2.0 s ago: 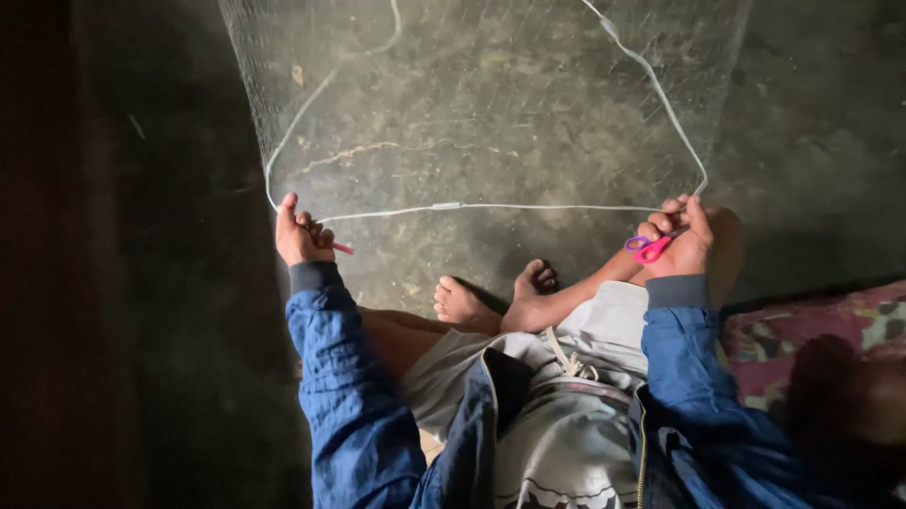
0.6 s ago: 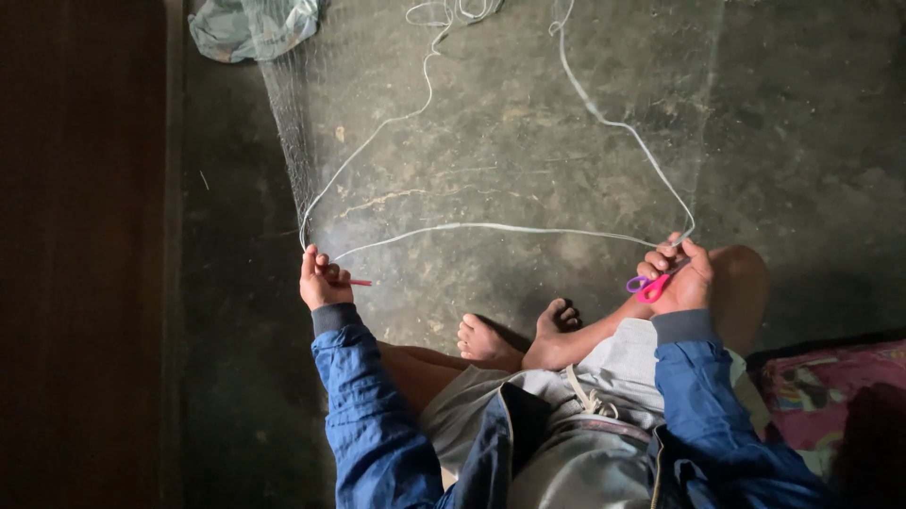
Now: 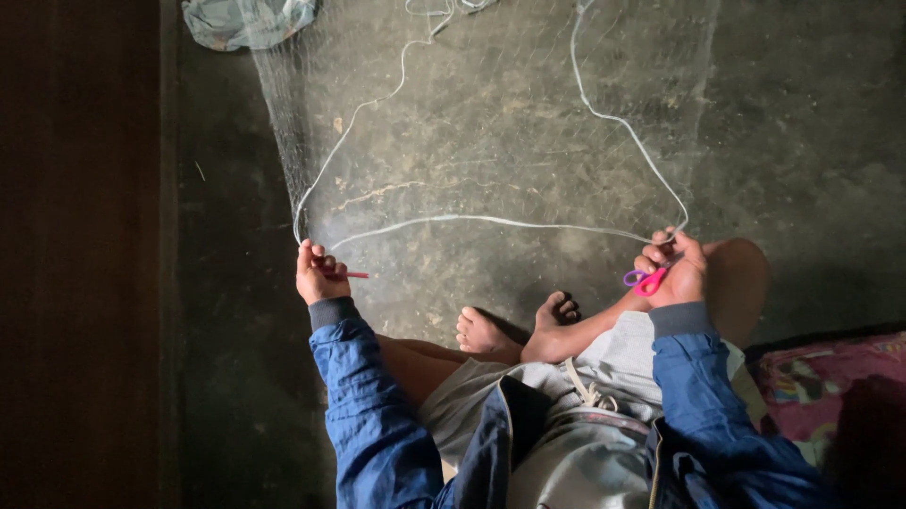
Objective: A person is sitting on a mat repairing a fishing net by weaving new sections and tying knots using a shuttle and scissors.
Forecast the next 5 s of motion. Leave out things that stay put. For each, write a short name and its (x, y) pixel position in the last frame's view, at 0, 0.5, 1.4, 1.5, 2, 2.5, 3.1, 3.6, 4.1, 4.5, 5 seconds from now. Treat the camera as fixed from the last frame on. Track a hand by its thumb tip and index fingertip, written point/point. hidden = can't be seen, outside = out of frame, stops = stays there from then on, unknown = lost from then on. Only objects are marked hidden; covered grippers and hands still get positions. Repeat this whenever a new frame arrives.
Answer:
fishing net with white edge cord: (486, 134) (483, 139) (486, 158) (483, 160) (489, 166) (488, 160) (584, 164) (586, 187) (541, 205) (548, 209) (565, 210)
pink and purple scissors: (653, 277) (649, 276) (644, 275) (647, 274) (656, 271) (647, 276) (600, 287) (599, 293) (599, 301) (605, 282) (616, 282)
pink netting shuttle: (345, 274) (340, 269) (338, 268) (337, 268) (336, 267) (336, 268) (336, 268) (416, 266) (501, 264) (502, 269) (528, 265)
left hand: (303, 244)/(308, 241) (303, 240)/(309, 240) (303, 240)/(308, 238) (302, 240)/(307, 237) (302, 240)/(306, 236) (302, 240)/(306, 235) (303, 239)/(311, 241) (483, 244)/(492, 238) (477, 238)/(487, 227) (483, 241)/(490, 241) (497, 234)/(505, 237)
right hand: (678, 234)/(673, 231) (671, 227)/(662, 219) (670, 225)/(661, 217) (674, 224)/(664, 216) (679, 226)/(674, 214) (669, 222)/(664, 217) (609, 230)/(606, 227) (610, 236)/(604, 233) (614, 245)/(606, 240) (619, 233)/(625, 230) (625, 234)/(627, 237)

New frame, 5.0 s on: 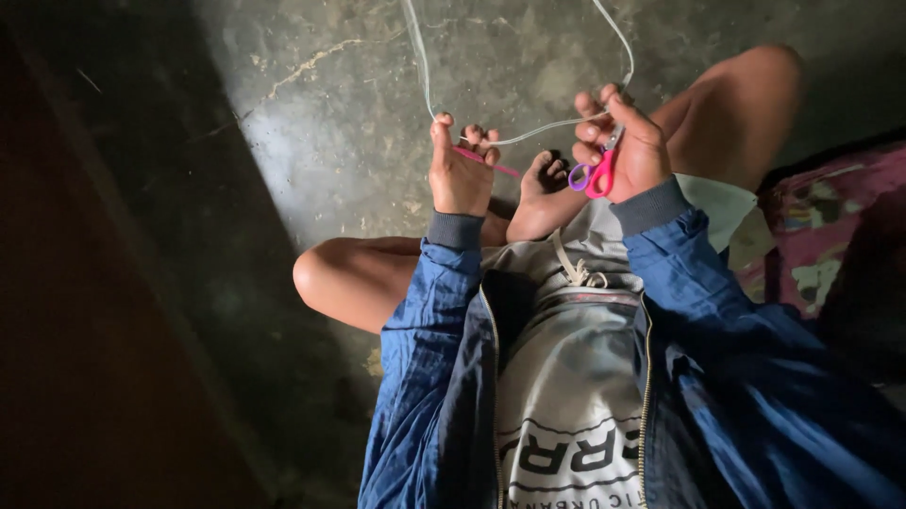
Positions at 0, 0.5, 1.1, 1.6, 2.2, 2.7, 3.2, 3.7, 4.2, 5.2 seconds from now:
fishing net with white edge cord: (524, 73) (552, 79) (540, 95) (500, 105) (504, 112) (503, 116) (505, 119) stops
pink and purple scissors: (599, 170) (604, 176) (598, 170) (585, 168) (570, 165) (569, 164) (569, 162) (566, 160) (532, 152) (531, 153)
pink netting shuttle: (486, 161) (522, 154) (519, 168) (518, 176) stops
left hand: (438, 125)/(449, 127) (493, 118)/(495, 112) (486, 138)/(489, 138) (508, 157)/(495, 150) (509, 154)/(495, 154) (513, 156)/(493, 149) (517, 159)/(496, 157) (522, 159)/(502, 158) stops
right hand: (610, 98)/(614, 100) (625, 95)/(612, 106) (612, 99)/(605, 101) (582, 143)/(577, 136) (553, 155)/(540, 145) (541, 153)/(531, 146) (534, 155)/(540, 154) (536, 157)/(548, 157) (532, 152)/(536, 144) (532, 153)/(536, 147)

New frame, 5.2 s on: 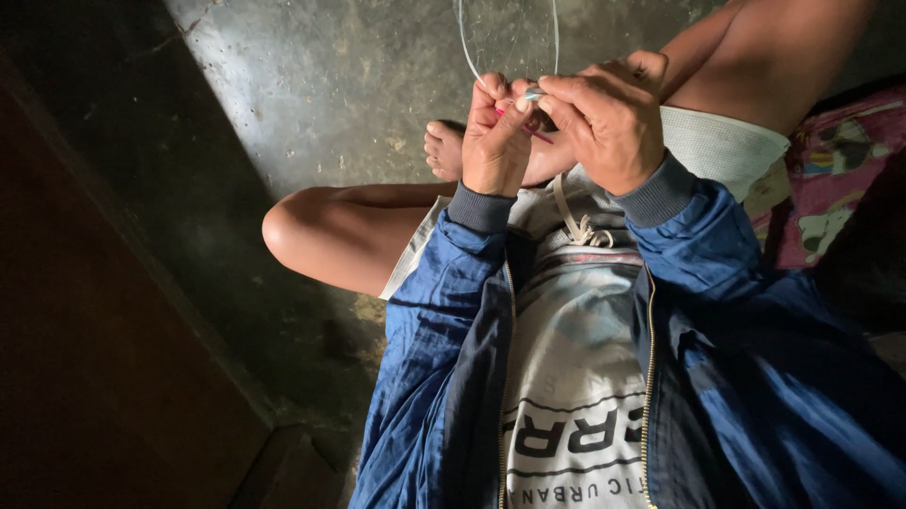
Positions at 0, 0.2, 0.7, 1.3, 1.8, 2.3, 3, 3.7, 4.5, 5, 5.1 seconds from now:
fishing net with white edge cord: (510, 48) (511, 48) (513, 48) (491, 49) (520, 49) (523, 45) (490, 50) (496, 47) (496, 50) (481, 51) (490, 49)
pink and purple scissors: (537, 93) (536, 93) (536, 95) (596, 122) (587, 132) (583, 143) (598, 126) (577, 104) hidden hidden hidden
left hand: (527, 104)/(502, 97) (527, 103)/(502, 98) (526, 105)/(501, 99) (497, 96)/(474, 93) (482, 92)/(466, 82) (504, 88)/(489, 74) (500, 95)/(474, 97) (504, 97)/(474, 95) (504, 99)/(476, 97) (489, 94)/(464, 97) (495, 93)/(469, 96)
right hand: (537, 94)/(543, 86) (538, 92)/(544, 87) (541, 92)/(544, 90) (584, 60)/(571, 68) (576, 70)/(571, 76) (559, 91)/(558, 95) (600, 69)/(590, 70) (542, 93)/(545, 90) (527, 69)/(538, 78) (702, 2)/outside (606, 45)/(615, 32)

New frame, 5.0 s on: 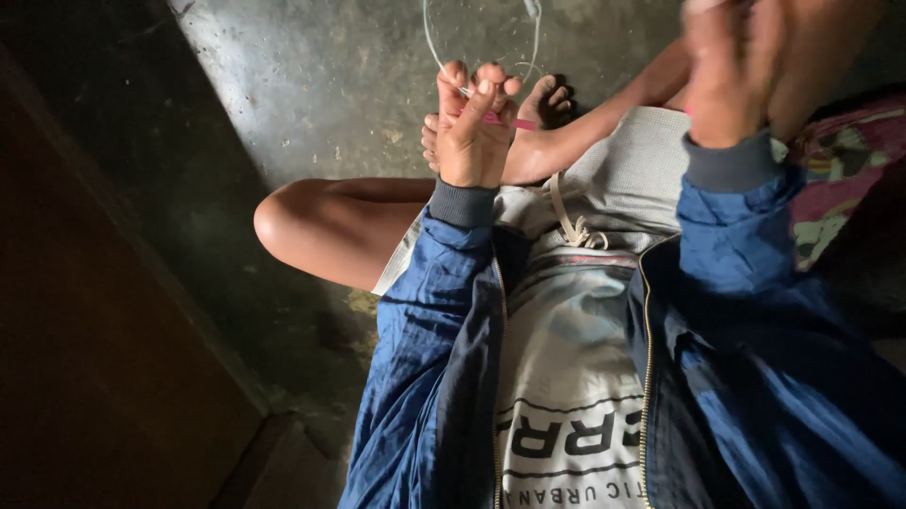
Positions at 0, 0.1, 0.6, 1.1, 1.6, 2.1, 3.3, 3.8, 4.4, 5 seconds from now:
pink and purple scissors: hidden hidden hidden hidden (539, 79) (522, 80) (539, 79) (564, 91) (517, 74) (505, 75)
right hand: outside (611, 39)/(621, 26) (585, 28)/(592, 46) (554, 82)/(550, 84) (538, 82)/(537, 72) (525, 73)/(523, 67) (537, 70)/(538, 74) (529, 89)/(540, 68) (503, 73)/(521, 62) (504, 64)/(515, 67)

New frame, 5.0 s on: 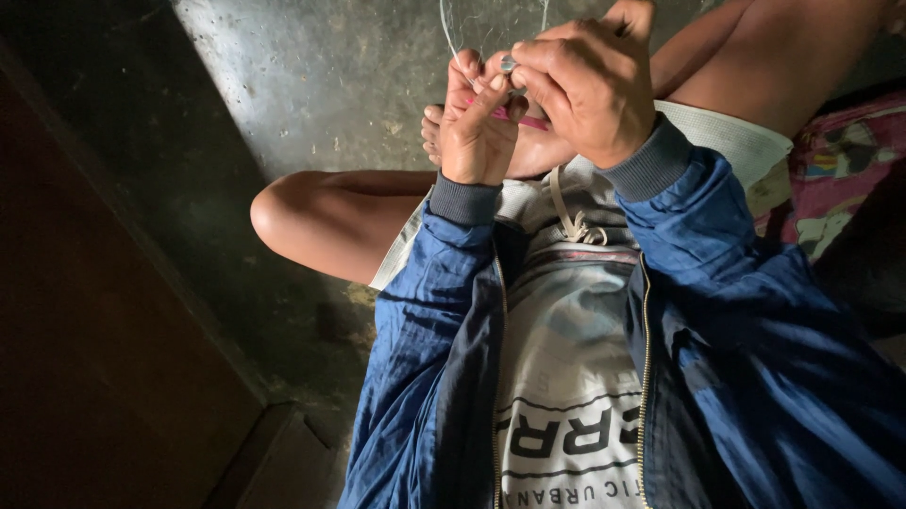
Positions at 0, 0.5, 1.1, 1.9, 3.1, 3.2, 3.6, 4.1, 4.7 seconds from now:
fishing net with white edge cord: (494, 33) (492, 32) (432, 26) (379, 46) (415, 65) (418, 63) (406, 67) (396, 91) (405, 92)
pink and purple scissors: (511, 65) (509, 65) (586, 49) (630, 95) (608, 62) (623, 57) (639, 89) (631, 86) (566, 152)
pink netting shuttle: (511, 116) (510, 117) (473, 113) (423, 135) (446, 152) (447, 150) (435, 151) (429, 160) (433, 159)
left hand: (504, 83)/(475, 77) (502, 84)/(474, 77) (449, 81)/(419, 82) (400, 98)/(377, 100) (412, 111)/(422, 114) (414, 109)/(421, 111) (393, 113)/(406, 110) (378, 130)/(393, 122) (386, 127)/(402, 118)
right hand: (510, 53)/(521, 58) (509, 50)/(514, 61) outside (640, 86)/(638, 94) (569, 71)/(610, 60) (589, 76)/(623, 59) (631, 112)/(637, 113) (636, 97)/(647, 107) (557, 167)/(566, 158)

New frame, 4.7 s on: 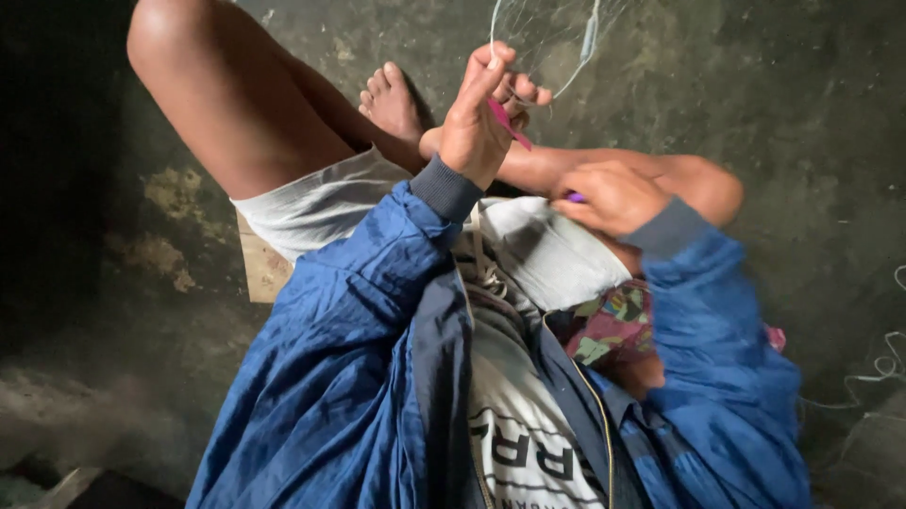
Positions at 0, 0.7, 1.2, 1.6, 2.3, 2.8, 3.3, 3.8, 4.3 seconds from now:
fishing net with white edge cord: (542, 44) (544, 40) (555, 37) (546, 64) (560, 52) (553, 55) (607, 73) (612, 84) (566, 69)
pink and purple scissors: (576, 198) (593, 197) (606, 196) (576, 188) (606, 181) (618, 174) stops
pink netting shuttle: (508, 123) (506, 119) (516, 123) (510, 121) (526, 129) (568, 161) (663, 160) (668, 173) (693, 156)
left hand: (496, 58)/(509, 63) (493, 54)/(504, 57) (506, 61)/(517, 58) (499, 58)/(513, 59) (511, 66)/(524, 65) (512, 70)/(523, 75) (561, 94)/(564, 91) (560, 87)/(542, 78) (564, 102)/(535, 78)
right hand: (557, 205)/(563, 202) (505, 202)/(516, 196) (579, 199)/(580, 201) (567, 190)/(571, 194) (584, 190)/(604, 151) (553, 174)/(562, 134) (641, 136)/(630, 134) (648, 150)/(637, 148) (713, 138)/(669, 136)

